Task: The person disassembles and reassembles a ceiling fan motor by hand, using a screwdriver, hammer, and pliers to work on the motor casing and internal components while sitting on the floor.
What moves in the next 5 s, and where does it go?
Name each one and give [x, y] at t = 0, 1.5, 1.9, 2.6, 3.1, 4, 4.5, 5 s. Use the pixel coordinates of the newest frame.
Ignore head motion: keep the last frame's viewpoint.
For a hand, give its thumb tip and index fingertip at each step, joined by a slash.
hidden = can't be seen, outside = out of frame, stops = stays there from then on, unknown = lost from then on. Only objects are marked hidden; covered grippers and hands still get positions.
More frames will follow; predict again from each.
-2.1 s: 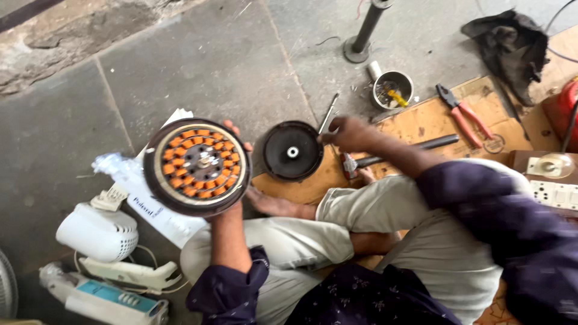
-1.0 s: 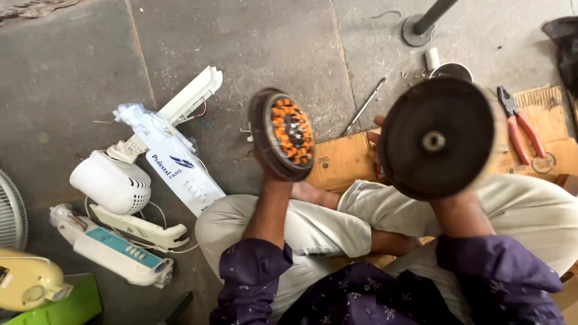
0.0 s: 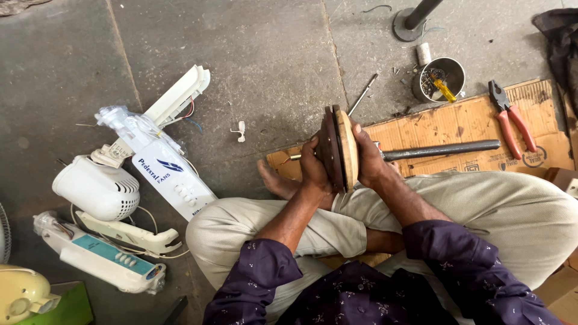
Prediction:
maroon fan motor housing with copper windings: [331, 150] [343, 139] [342, 141] [339, 141] [337, 142] [307, 128] [313, 132] [318, 138]
cream motor cover with black interior: [347, 148] [369, 139] [370, 142] [368, 148] [369, 150] [335, 133] [336, 122] [336, 112]
left hand: [315, 138]/[334, 131] [319, 127]/[312, 124] [322, 125]/[322, 129] [325, 123]/[323, 107] [325, 125]/[329, 105] [289, 114]/[289, 107] [302, 117]/[285, 121] [293, 110]/[281, 101]
right hand: [359, 125]/[333, 120] [362, 118]/[335, 124] [353, 123]/[331, 128] [347, 123]/[319, 134] [340, 133]/[316, 147] [337, 137]/[319, 146] [323, 144]/[329, 124] [331, 144]/[331, 119]

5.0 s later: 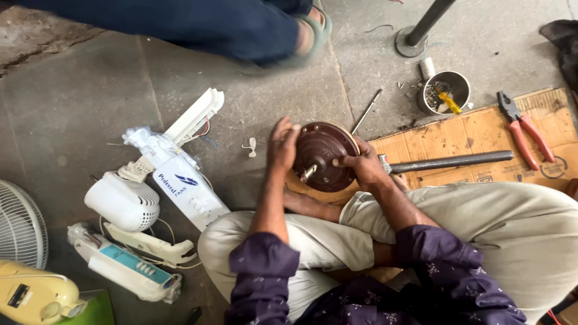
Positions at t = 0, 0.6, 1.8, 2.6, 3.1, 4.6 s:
maroon fan motor housing with copper windings: [324, 157] [319, 155] [309, 135] stops
left hand: [300, 131]/[289, 123] [307, 125]/[293, 139] [292, 104]/[280, 123] [288, 101]/[281, 117] [288, 104]/[278, 121] [285, 110]/[276, 131]
right hand: [336, 164]/[336, 140] [343, 136]/[344, 139] [333, 107]/[336, 117] [329, 104]/[333, 116] stops

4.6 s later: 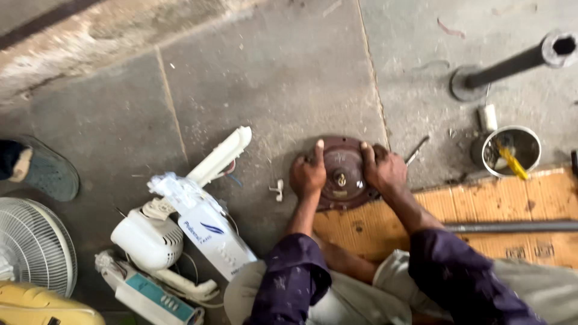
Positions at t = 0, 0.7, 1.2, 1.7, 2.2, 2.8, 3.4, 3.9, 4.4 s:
maroon fan motor housing with copper windings: [340, 173] [350, 173] [347, 159] [349, 157] [344, 159] [345, 162] [358, 155] [340, 144] [342, 154]
left hand: [319, 146]/[307, 162] [330, 142]/[320, 158] [332, 121]/[319, 141] [333, 120]/[320, 140] [328, 123]/[316, 141] [335, 128]/[317, 135] [345, 123]/[329, 137] [310, 141]/[301, 135] [319, 116]/[309, 130]
right hand: [366, 146]/[370, 155] [376, 144]/[380, 153] [383, 125]/[386, 137] [383, 127]/[384, 143] [379, 130]/[382, 143] [380, 148]/[384, 154] [396, 144]/[394, 147] [383, 143]/[389, 128] [375, 122]/[379, 122]

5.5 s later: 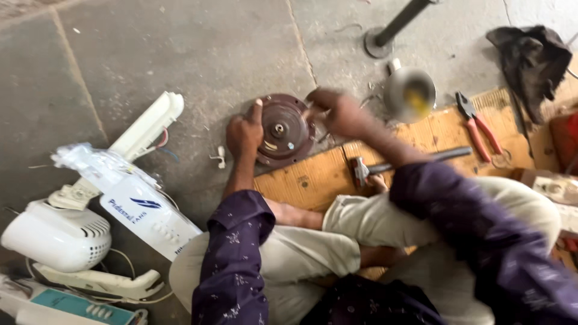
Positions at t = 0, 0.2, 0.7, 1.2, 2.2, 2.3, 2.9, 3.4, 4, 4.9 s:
small metal screw: hidden hidden hidden [331, 114] [316, 124] [317, 125] [314, 126] [313, 125] hidden hidden
left hand: [259, 99]/[248, 121] [262, 97]/[246, 115] [283, 94]/[260, 82] [290, 97]/[262, 86] stops
right hand: [311, 114]/[313, 100] [376, 106]/[381, 108] [379, 121]/[384, 123] [334, 115]/[331, 112] [314, 128]/[310, 122] [314, 127]/[311, 122] [315, 127]/[313, 124] [314, 127]/[313, 123] [312, 129]/[313, 124] [312, 129]/[314, 119]

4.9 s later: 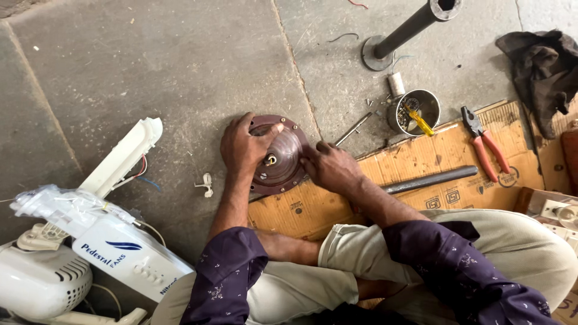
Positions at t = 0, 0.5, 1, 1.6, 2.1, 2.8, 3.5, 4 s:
maroon fan motor housing with copper windings: [272, 155] [271, 151] [276, 142] stops
steel cup with screws and yellow screwdriver: [415, 113] [415, 113] [415, 113] [415, 113] [423, 106] [447, 74] stops
small metal screw: hidden hidden hidden hidden outside outside [407, 203] [392, 186]
left hand: [282, 126]/[251, 111] [278, 125]/[247, 112] [340, 204]/[340, 195] [351, 187]/[360, 163] [407, 109]/[395, 103] [453, 103]/[435, 94] [400, 208]/[400, 200] [403, 195]/[401, 186]
right hand: [306, 160]/[308, 148] [391, 142]/[394, 138] [381, 134]/[385, 132] [459, 133]/[467, 129] outside outside [410, 199]/[412, 192] [402, 187]/[394, 184]

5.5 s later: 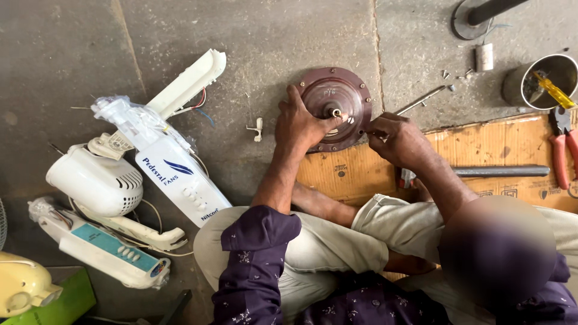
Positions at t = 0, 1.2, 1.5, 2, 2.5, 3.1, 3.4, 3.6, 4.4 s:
left hand: [341, 122]/[288, 84] [344, 115]/[285, 88] [346, 114]/[288, 88] [348, 115]/[290, 88] [349, 115]/[292, 85] [345, 117]/[300, 77] [345, 116]/[296, 78] [350, 114]/[301, 74] [354, 114]/[303, 74]

